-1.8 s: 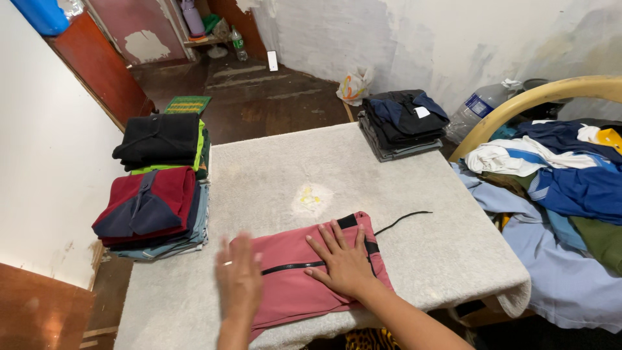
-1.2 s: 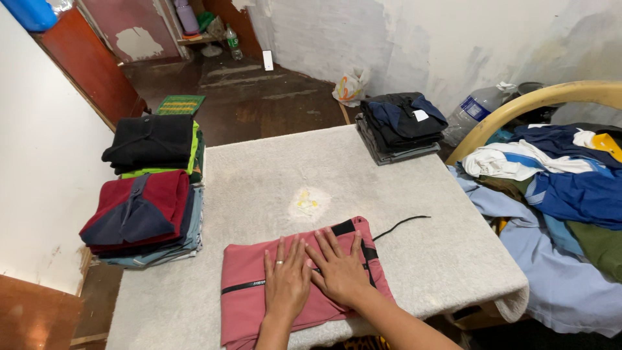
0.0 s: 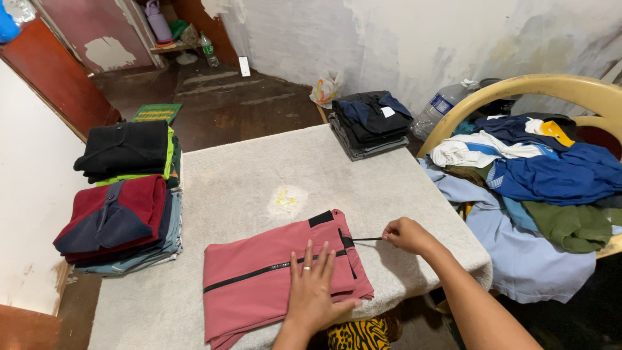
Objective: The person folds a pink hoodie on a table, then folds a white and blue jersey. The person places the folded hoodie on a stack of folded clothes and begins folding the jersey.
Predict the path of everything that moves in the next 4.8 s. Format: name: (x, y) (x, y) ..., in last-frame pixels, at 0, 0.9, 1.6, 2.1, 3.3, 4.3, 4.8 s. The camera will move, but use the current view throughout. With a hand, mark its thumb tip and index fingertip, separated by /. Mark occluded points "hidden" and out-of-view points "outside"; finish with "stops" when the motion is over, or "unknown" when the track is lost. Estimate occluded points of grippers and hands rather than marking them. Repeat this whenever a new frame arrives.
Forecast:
pink hoodie with black zipper: (284, 275) (286, 273) (286, 275) (281, 278) (310, 259) (331, 250) (328, 250)
left hand: (354, 305)/(329, 254) (275, 247)/(279, 249) (263, 258)/(259, 242) (305, 285)/(282, 245) (274, 242)/(273, 239) (359, 268)/(341, 225) (336, 256)/(337, 241)
right hand: (384, 237)/(386, 238) (340, 252)/(336, 245) (336, 250)/(340, 223) (297, 262)/(285, 241) (298, 262)/(291, 235) (357, 225)/(358, 209) (329, 252)/(333, 223)

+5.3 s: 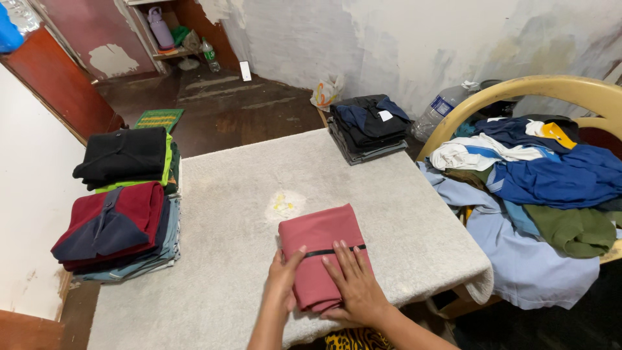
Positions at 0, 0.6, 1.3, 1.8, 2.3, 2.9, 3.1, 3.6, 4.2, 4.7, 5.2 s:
pink hoodie with black zipper: (325, 257) (352, 233) (331, 256) (330, 258) (329, 259) (327, 263) (330, 265) (344, 228) (363, 208) (402, 163) (393, 85)
left hand: (302, 246)/(293, 246) (332, 247)/(285, 214) (307, 275)/(299, 268) (323, 216)/(308, 195) (329, 232)/(321, 218) (328, 270)/(274, 255) (320, 271)/(306, 273) (326, 242)/(329, 239) (358, 221)/(349, 213) (360, 184)/(352, 175) (362, 199)/(346, 177)
right hand: (319, 315)/(325, 255) (376, 253)/(370, 233) (356, 205)/(355, 189) (329, 239)/(336, 216) (328, 237)/(328, 217) (352, 250)/(367, 234) (355, 251)/(359, 258) (410, 220)/(389, 237) (381, 219)/(376, 213) (415, 178)/(411, 175) (407, 93)/(402, 91)

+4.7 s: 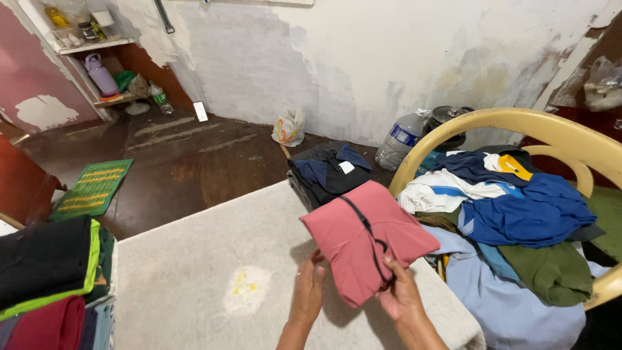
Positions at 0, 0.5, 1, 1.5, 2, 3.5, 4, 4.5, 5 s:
pink hoodie with black zipper: (369, 238) (350, 146) (338, 159) (339, 158) (332, 159) (329, 158) (337, 161) stops
left hand: (325, 271)/(316, 254) (331, 280)/(310, 256) (329, 279)/(307, 255) (328, 278)/(308, 254) (329, 278)/(309, 254) (331, 282)/(311, 257) (332, 282)/(312, 260) (332, 279)/(312, 256) (336, 283)/(317, 256)
right hand: (386, 257)/(381, 249) (365, 156)/(359, 151) (348, 163)/(344, 163) (350, 162)/(365, 165) (335, 131)/(339, 118) (340, 149)/(340, 143) (380, 177)/(376, 187) (376, 181)/(371, 192) (387, 205)/(399, 194)

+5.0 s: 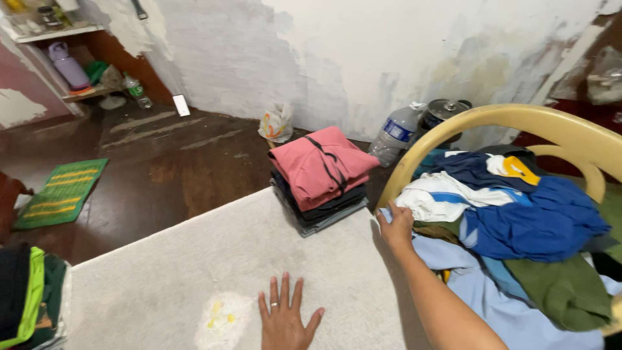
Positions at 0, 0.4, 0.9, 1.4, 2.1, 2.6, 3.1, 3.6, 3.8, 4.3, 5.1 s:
white and blue jersey: (457, 191) (457, 191) (457, 191) (459, 191) (458, 273) (374, 325) outside outside outside outside outside
left hand: (320, 309)/(298, 277) (335, 303)/(309, 274) (389, 326)/(372, 292) (413, 320)/(398, 302) outside outside/(370, 321) outside outside outside outside outside
right hand: (376, 214)/(389, 202) (418, 228)/(431, 212) (419, 230)/(435, 217) (467, 217)/(462, 212) (514, 246)/(477, 232) outside/(395, 339) (399, 317)/(375, 292) (377, 317)/(344, 303) outside/(316, 343) outside outside

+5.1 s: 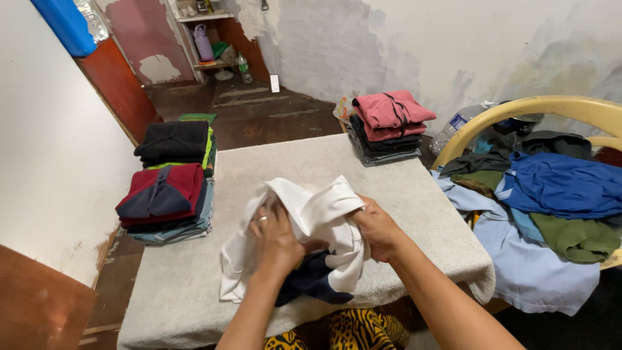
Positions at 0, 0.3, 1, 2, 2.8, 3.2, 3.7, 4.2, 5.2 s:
white and blue jersey: (301, 243) (319, 243) (291, 239) (290, 249) (290, 262) (282, 247) (297, 244) (307, 239) (326, 207)
left hand: (323, 246)/(284, 196) (282, 213)/(289, 210) (238, 217)/(215, 186) (286, 203)/(290, 187) (268, 241)/(269, 228) (252, 224)/(252, 193) (271, 250)/(272, 263) (311, 214)/(298, 205) (326, 250)/(281, 182)
right hand: (344, 211)/(331, 200) (340, 214)/(332, 187) (361, 181)/(348, 180) (317, 210)/(311, 212) (337, 217)/(331, 214) (308, 220)/(305, 222) (377, 184)/(379, 173) (313, 201)/(306, 202) (393, 139)/(382, 132)

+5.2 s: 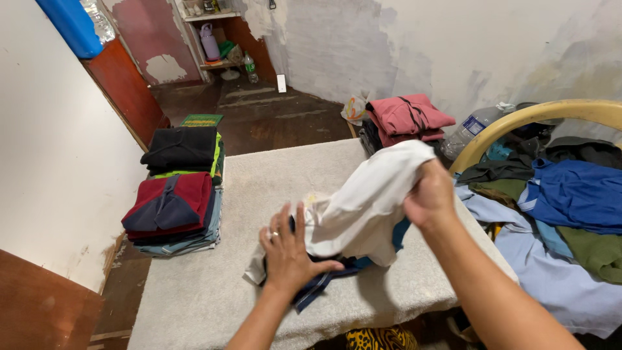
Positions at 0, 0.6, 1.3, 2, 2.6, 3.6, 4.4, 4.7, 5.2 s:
white and blue jersey: (345, 226) (341, 248) (336, 236) (330, 244) (339, 261) (326, 182) (312, 243) (310, 242) (323, 266)
left hand: (345, 271)/(298, 198) (298, 247)/(305, 243) (260, 207)/(270, 196) (216, 235)/(220, 231) (217, 273)/(210, 251) (216, 217)/(217, 200) (268, 263)/(254, 260) (275, 290)/(268, 289) (252, 312)/(254, 304)
right hand: (419, 154)/(407, 145) (385, 222)/(391, 198) (379, 244)/(377, 223) (429, 202)/(422, 198) (461, 221)/(451, 197) (449, 171)/(447, 160) (369, 242)/(379, 250) (377, 252)/(376, 254) (404, 269)/(403, 271)

